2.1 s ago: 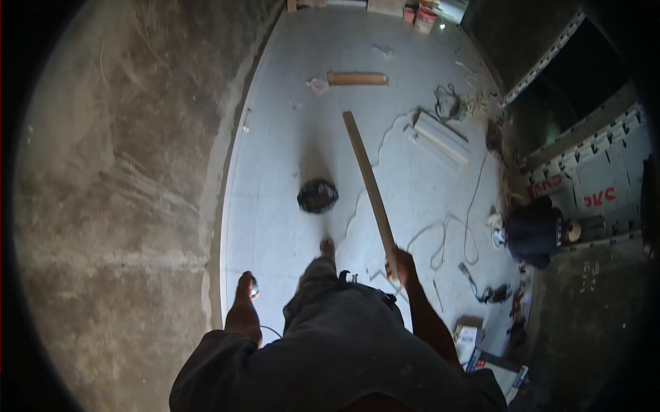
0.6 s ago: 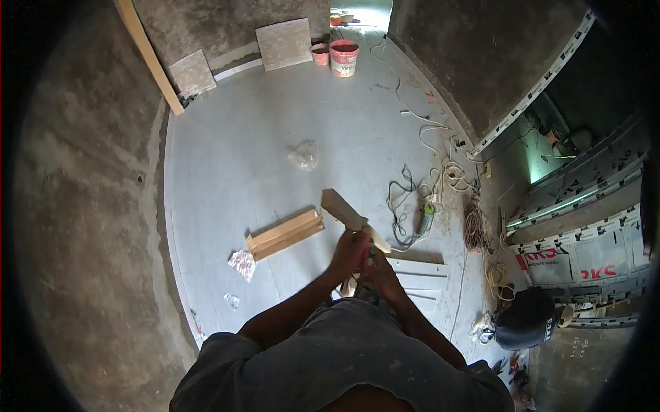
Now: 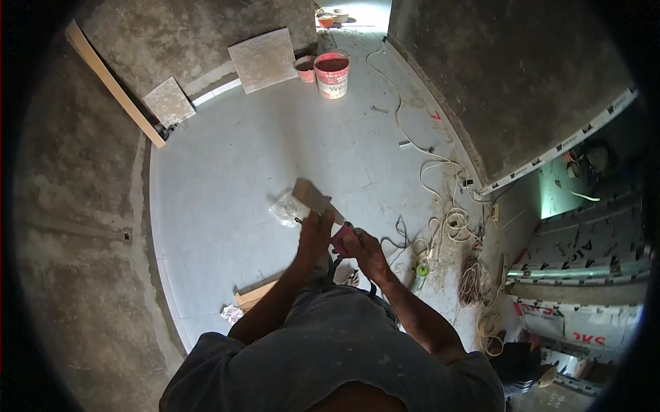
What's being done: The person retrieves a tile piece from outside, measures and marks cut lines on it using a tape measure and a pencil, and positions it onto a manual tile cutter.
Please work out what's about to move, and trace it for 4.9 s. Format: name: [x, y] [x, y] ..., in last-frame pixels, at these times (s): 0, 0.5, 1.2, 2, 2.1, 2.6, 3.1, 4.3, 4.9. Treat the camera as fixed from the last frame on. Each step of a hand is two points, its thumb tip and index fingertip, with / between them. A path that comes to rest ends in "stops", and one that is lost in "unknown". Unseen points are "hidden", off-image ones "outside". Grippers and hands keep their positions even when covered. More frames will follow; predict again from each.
long wooden strip: [318, 201] [376, 57] outside outside outside outside outside [319, 25] [319, 29]
pink and green tape measure: [343, 240] [404, 93] outside outside outside outside outside [345, 16] [341, 36]
left hand: [331, 213]/[328, 202] [375, 66]/[370, 62] outside outside outside outside outside [321, 24]/[317, 25] [320, 29]/[316, 29]
right hand: [347, 239]/[345, 239] [415, 86]/[404, 88] outside outside outside outside outside [342, 14]/[342, 15] [338, 34]/[339, 36]

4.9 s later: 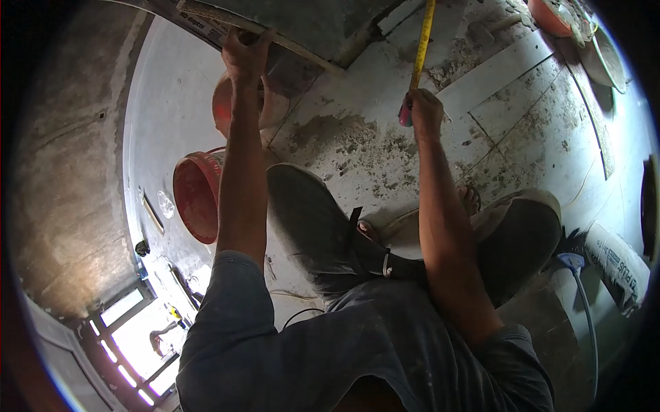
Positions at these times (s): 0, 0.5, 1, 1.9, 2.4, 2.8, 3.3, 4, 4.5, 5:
long wooden strip: [266, 33] [264, 30] [261, 29] [304, 43] [329, 63] [335, 72] [327, 68] [279, 52] [212, 117] [135, 216]
pink and green tape measure: [407, 111] [373, 135] [329, 156] [306, 143] [300, 140] [293, 135] [293, 136] [305, 155] [371, 167] [348, 163]
left hand: [274, 31]/[255, 25] [278, 31]/[260, 23] [279, 32]/[262, 25] [282, 34]/[261, 28] [282, 33]/[265, 25] [281, 31]/[264, 24] [283, 31]/[267, 25] [274, 38]/[260, 31] [224, 59]/[214, 60] [128, 150]/[125, 146]
right hand: [413, 91]/[408, 101] [378, 121]/[373, 128] [334, 142]/[332, 145] [310, 132]/[308, 135] [305, 129]/[302, 133] [300, 125]/[297, 129] [300, 124]/[298, 129] [310, 144]/[308, 149] [374, 150]/[377, 154] [364, 144]/[364, 137]

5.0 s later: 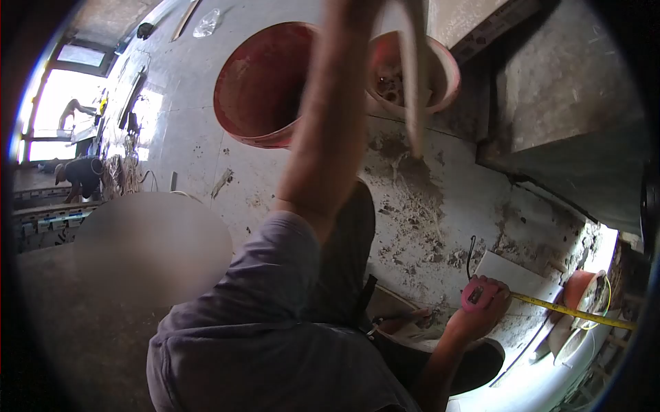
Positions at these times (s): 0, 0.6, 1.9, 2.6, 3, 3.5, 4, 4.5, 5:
long wooden strip: [412, 67] [290, 32] [257, 83] stops
pink and green tape measure: [477, 296] [522, 360] [473, 323] stops
long white tile strip: hidden hidden [521, 288] [524, 287] [504, 222] [482, 193] [476, 189] [475, 182] [475, 177]
left hand: outside [299, 29]/[295, 24] [492, 270]/[487, 263] [510, 295]/[509, 281] [478, 213]/[476, 201] [439, 177]/[438, 164] [442, 171]/[438, 157] [445, 161]/[442, 148] [446, 156]/[442, 142]
right hand: [485, 287]/[490, 284] [546, 372]/[547, 360] [503, 310]/[504, 317] [498, 291]/[498, 280] [464, 292]/[469, 284] [432, 301]/[442, 295] stops

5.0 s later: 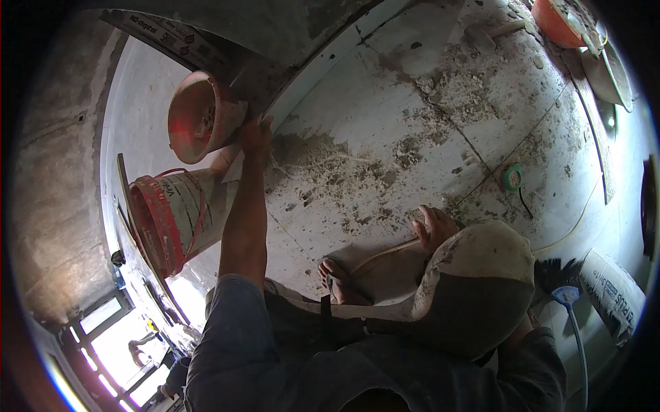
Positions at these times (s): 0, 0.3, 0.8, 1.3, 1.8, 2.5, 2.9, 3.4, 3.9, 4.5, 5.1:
pink and green tape measure: [511, 178] [511, 178] [511, 178] [511, 178] [511, 178] [511, 178] [512, 182] [419, 173] [331, 155] [357, 176] [327, 158]
long white tile strip: [289, 100] [289, 101] [302, 107] [361, 148] [363, 142] [362, 146] [369, 142] [369, 136] stops
black marker pen: hidden hidden hidden hidden hidden hidden hidden [452, 153] [392, 161] [407, 136] [403, 139]
left hand: [271, 118]/[259, 115] [271, 116]/[260, 109] [277, 129]/[268, 129] [341, 144]/[327, 145] [333, 147]/[328, 136] [334, 140]/[328, 128] [361, 136]/[359, 126] [424, 146]/[438, 153] [363, 151]/[362, 155] [374, 162]/[374, 170] [346, 147]/[362, 140]
right hand: [420, 221]/[424, 207] [420, 221]/[424, 207] [415, 220]/[421, 207] [427, 205]/[434, 192] [468, 169]/[479, 136] unknown

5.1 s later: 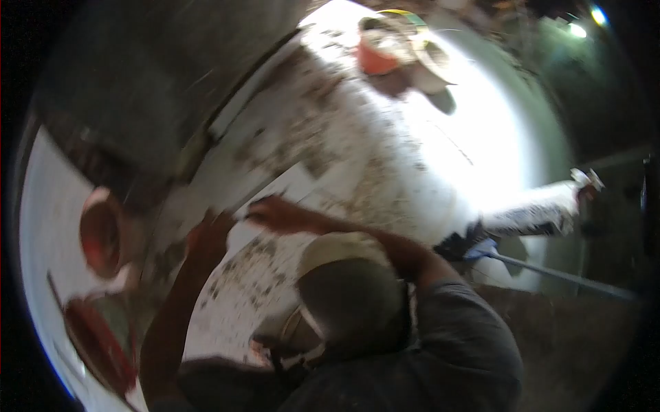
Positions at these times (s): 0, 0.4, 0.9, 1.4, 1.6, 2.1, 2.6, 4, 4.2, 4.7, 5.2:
pink and green tape measure: [214, 245] [216, 240] [232, 241] [224, 240] [235, 247] [239, 250] [247, 264] [203, 250] stops
black marker pen: [258, 206] [258, 191] [254, 175] [268, 171] [287, 185] [275, 210] [269, 246] [260, 188] [250, 181] stops
left hand: [224, 229]/[233, 219] [218, 227]/[220, 213] [228, 215]/[235, 220] [215, 215]/[228, 215] [223, 233]/[234, 233] [226, 237]/[239, 233] [249, 258]/[246, 253] [206, 241]/[194, 242] stops
right hand: [249, 221]/[253, 219] [264, 172]/[260, 175] [260, 168]/[257, 163] [257, 179]/[256, 176] [288, 189]/[286, 183] [271, 212]/[269, 212] [257, 246]/[258, 249] [252, 177]/[246, 177] [244, 184]/[246, 187] [244, 196]/[247, 191] [245, 197]/[246, 191]

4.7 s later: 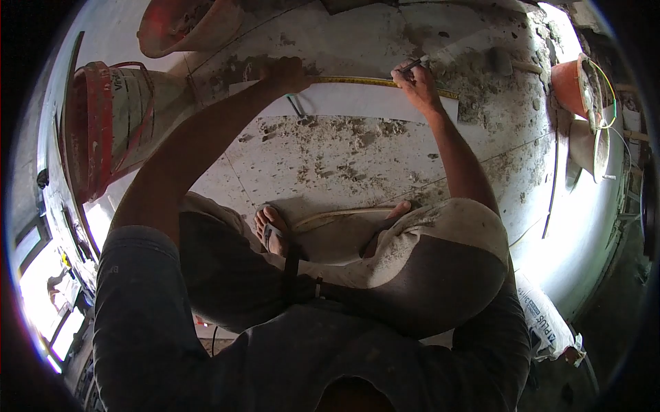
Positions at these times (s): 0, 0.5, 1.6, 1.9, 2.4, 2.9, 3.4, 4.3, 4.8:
pink and green tape measure: [292, 87] [292, 87] [281, 124] stops
black marker pen: [409, 67] [408, 67] [493, 132] [491, 129] [487, 127] [477, 122] [410, 105] stops
left hand: [313, 81]/[292, 70] [308, 81]/[293, 71] [306, 119]/[292, 117] [310, 116]/[294, 115] [312, 116]/[297, 116] [309, 119]/[295, 115] [309, 120]/[291, 107] [307, 118]/[292, 107] [312, 121]/[293, 114]
right hand: [394, 74]/[399, 71] [393, 74]/[397, 71] [488, 123]/[488, 122] [485, 119]/[481, 116] [482, 119]/[477, 116] [468, 112]/[466, 111] [395, 111]/[398, 108] stops

